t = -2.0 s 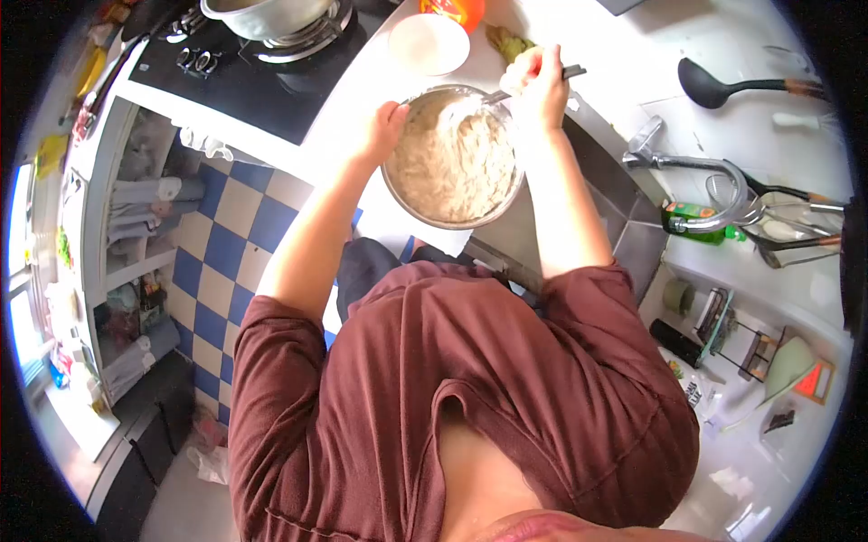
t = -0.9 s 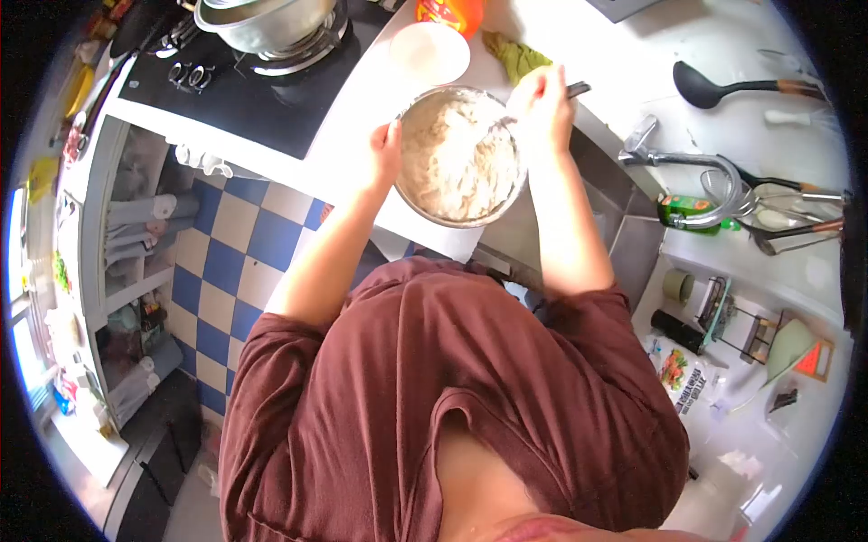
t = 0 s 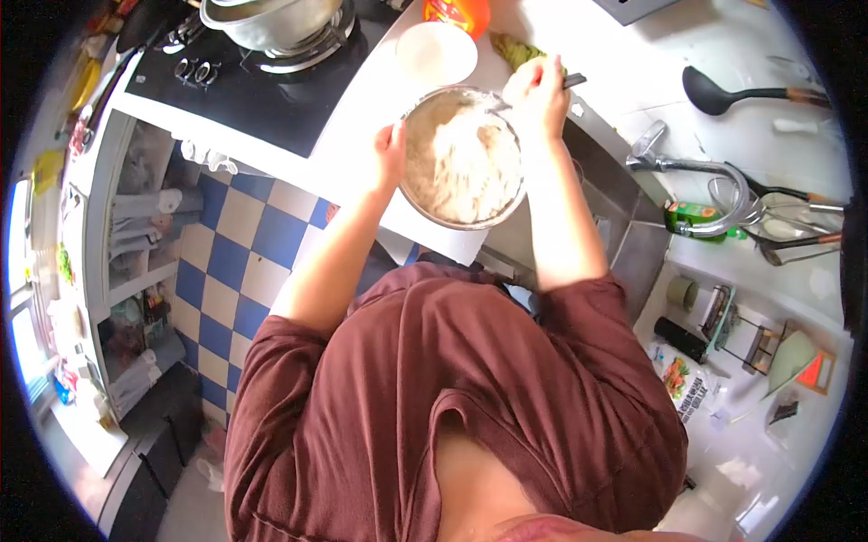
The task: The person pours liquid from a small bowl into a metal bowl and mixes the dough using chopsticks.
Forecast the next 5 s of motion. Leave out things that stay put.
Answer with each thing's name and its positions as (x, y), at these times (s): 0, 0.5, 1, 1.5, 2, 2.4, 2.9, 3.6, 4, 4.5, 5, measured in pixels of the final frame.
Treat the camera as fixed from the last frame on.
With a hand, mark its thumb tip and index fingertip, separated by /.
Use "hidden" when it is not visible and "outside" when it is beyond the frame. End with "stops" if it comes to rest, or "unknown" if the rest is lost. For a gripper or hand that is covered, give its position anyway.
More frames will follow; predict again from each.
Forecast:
pair of dark chopsticks: (530, 96) (507, 116) (496, 124) (532, 102) (507, 123) (508, 99) (490, 131) (501, 112) (492, 109) (525, 120) (497, 125)
right hand: (557, 58)/(534, 84) (525, 67)/(504, 99) (518, 83)/(496, 115) (568, 65)/(537, 89) (517, 76)/(502, 110) (516, 60)/(500, 90) (483, 85)/(481, 121) (498, 66)/(490, 101) (505, 69)/(484, 105) (528, 75)/(515, 111) (508, 88)/(488, 118)

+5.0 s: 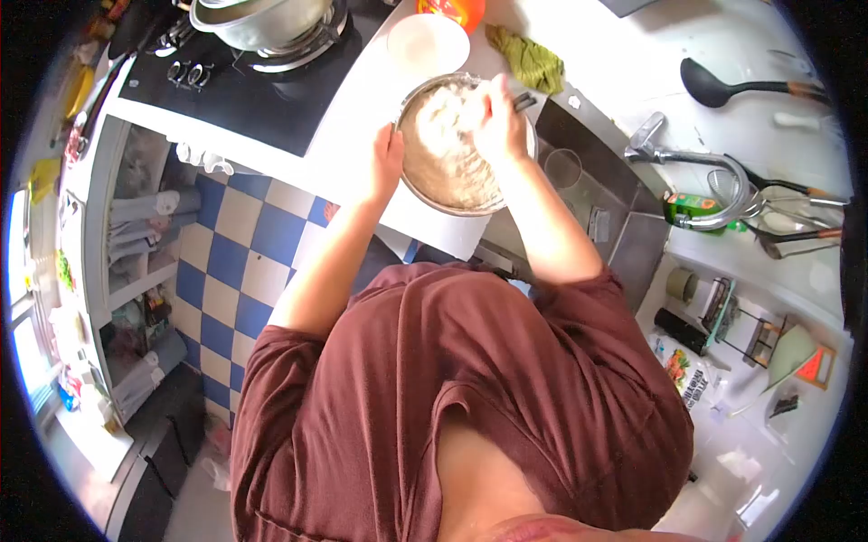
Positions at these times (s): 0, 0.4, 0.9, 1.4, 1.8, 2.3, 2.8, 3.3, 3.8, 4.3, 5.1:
pair of dark chopsticks: (492, 119) (491, 132) (516, 94) (529, 84) (495, 113) (491, 88) (535, 95) (501, 113) (490, 105) (548, 92) (494, 117)
right hand: (502, 82)/(483, 113) (492, 84)/(483, 118) (545, 56)/(516, 79) (558, 47)/(538, 74) (506, 64)/(491, 97) (513, 49)/(487, 77) (566, 55)/(541, 81) (507, 58)/(495, 92) (501, 63)/(487, 94) (577, 58)/(554, 84) (510, 58)/(498, 91)

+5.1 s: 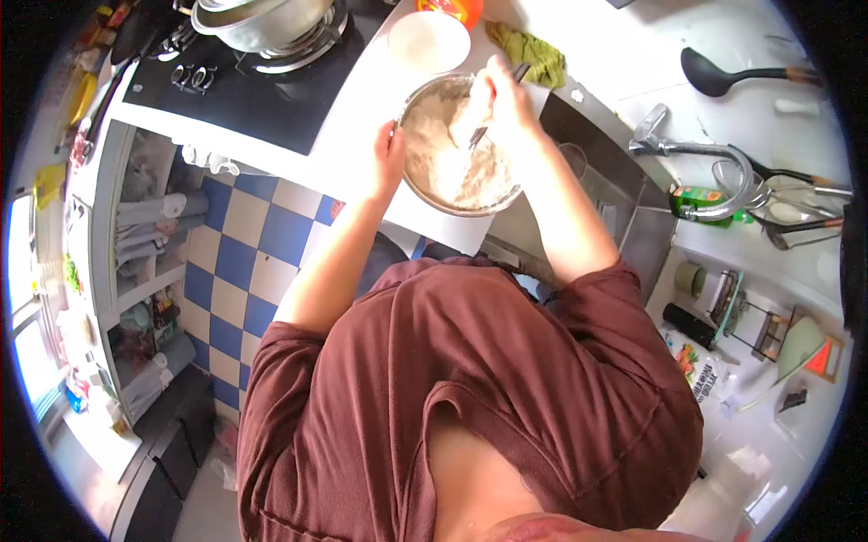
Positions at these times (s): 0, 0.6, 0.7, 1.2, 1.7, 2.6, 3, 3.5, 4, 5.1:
pair of dark chopsticks: (496, 111) (519, 98) (537, 93) (515, 113) (497, 100) (512, 86) (485, 104) (532, 136) (506, 143) (521, 168)
left hand: (400, 129)/(394, 122) (399, 132)/(399, 125) (397, 144)/(395, 138) (410, 160)/(410, 170) (415, 166)/(412, 179) (410, 164)/(413, 179) (411, 165)/(414, 176) (413, 164)/(409, 174) (415, 165)/(414, 163) (407, 156)/(410, 153)
right hand: (509, 51)/(499, 85) (522, 48)/(513, 84) (565, 47)/(544, 77) (527, 65)/(514, 99) (510, 58)/(495, 88) (550, 51)/(520, 77) (489, 74)/(471, 100) (540, 143)/(531, 128) (507, 136)/(499, 141) (516, 175)/(521, 185)

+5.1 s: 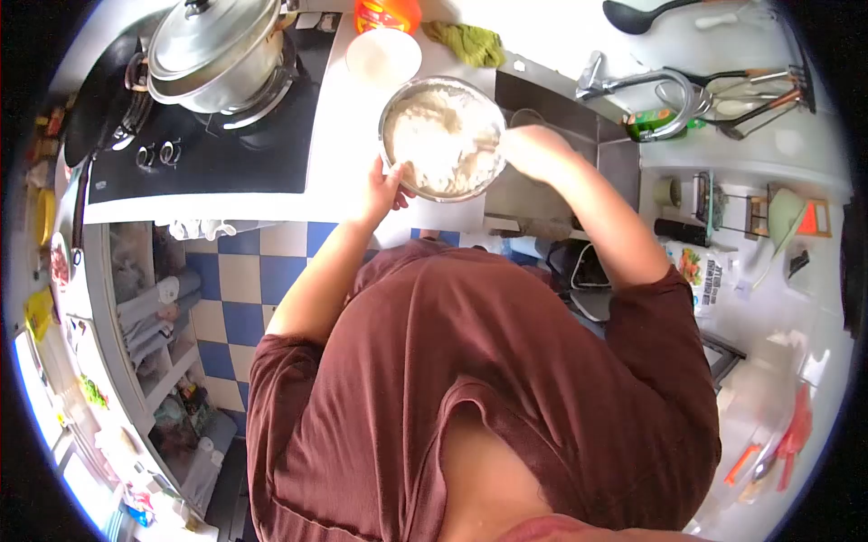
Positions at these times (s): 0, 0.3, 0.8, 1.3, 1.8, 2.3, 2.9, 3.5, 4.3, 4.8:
pair of dark chopsticks: (502, 145) (500, 128) (503, 123) (508, 132) (502, 123) (491, 124) (505, 123) (481, 154) (488, 159) (496, 147)
left hand: (401, 164)/(400, 162) (400, 161)/(401, 158) (400, 156)/(400, 155) (402, 157)/(402, 155) (401, 159)/(402, 155) (401, 158)/(401, 155) (412, 179)/(413, 183) (387, 112)/(380, 126) (395, 175)/(403, 181) (403, 182)/(413, 185)
right hand: (501, 152)/(506, 159) (495, 143)/(496, 143) (504, 135)/(503, 137) (515, 139)/(521, 146) (510, 135)/(510, 136) (495, 138)/(496, 135) (490, 136)/(493, 140) (482, 159)/(490, 159) (482, 152)/(483, 154) (487, 158)/(490, 153)

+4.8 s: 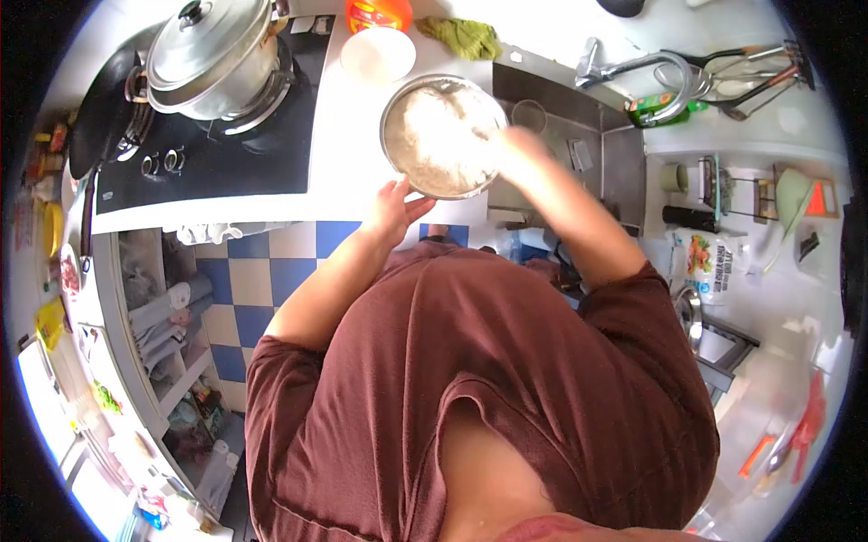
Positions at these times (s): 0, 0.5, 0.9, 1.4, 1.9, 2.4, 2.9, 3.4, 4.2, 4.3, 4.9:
pair of dark chopsticks: (495, 138) (498, 125) (485, 138) (474, 157) (492, 143) (502, 125) (499, 139) (477, 151) (476, 143) (500, 116) (498, 123)
left hand: (403, 177)/(414, 180) (412, 180)/(421, 181) (423, 186)/(429, 190) (385, 139)/(387, 147) (404, 174)/(404, 183) (382, 153)/(386, 157) (385, 163)/(391, 166) stops
right hand: (486, 149)/(489, 144) (484, 138)/(487, 138) (488, 143)/(491, 147) (474, 159)/(479, 164) (487, 152)/(489, 152) (494, 142)/(500, 142) (501, 148)/(507, 152) (484, 144)/(485, 145) (480, 130)/(479, 131) (494, 128)/(498, 126) (499, 129)/(511, 131)

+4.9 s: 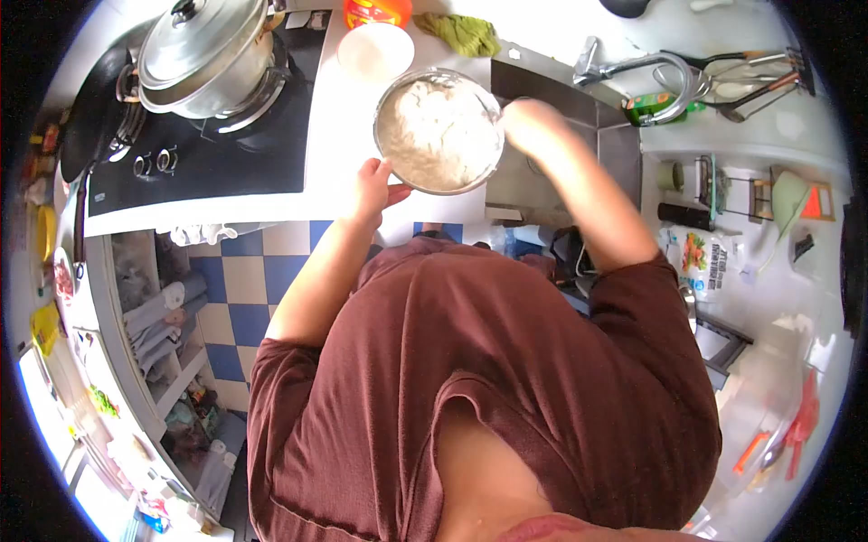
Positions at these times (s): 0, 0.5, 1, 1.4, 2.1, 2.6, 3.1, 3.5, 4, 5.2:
pair of dark chopsticks: (498, 122) (494, 133) (467, 152) (485, 127) (505, 119) (487, 142) (510, 131) (498, 120) (495, 147) (489, 128)
left hand: (388, 159)/(393, 162) (388, 161)/(395, 164) (393, 160)/(397, 164) (394, 160)/(398, 164) (393, 161)/(397, 166) (392, 160)/(397, 163) (392, 161)/(397, 164) (393, 162)/(397, 164) (392, 161)/(394, 166) (367, 139)/(366, 147)
right hand: (499, 128)/(510, 130) (497, 139)/(503, 146) (471, 134)/(479, 149) (488, 120)/(504, 137) (504, 118)/(516, 121) (479, 122)/(490, 130) (504, 118)/(518, 124) (492, 126)/(501, 128) (491, 129)/(482, 136) (491, 116)/(486, 117)

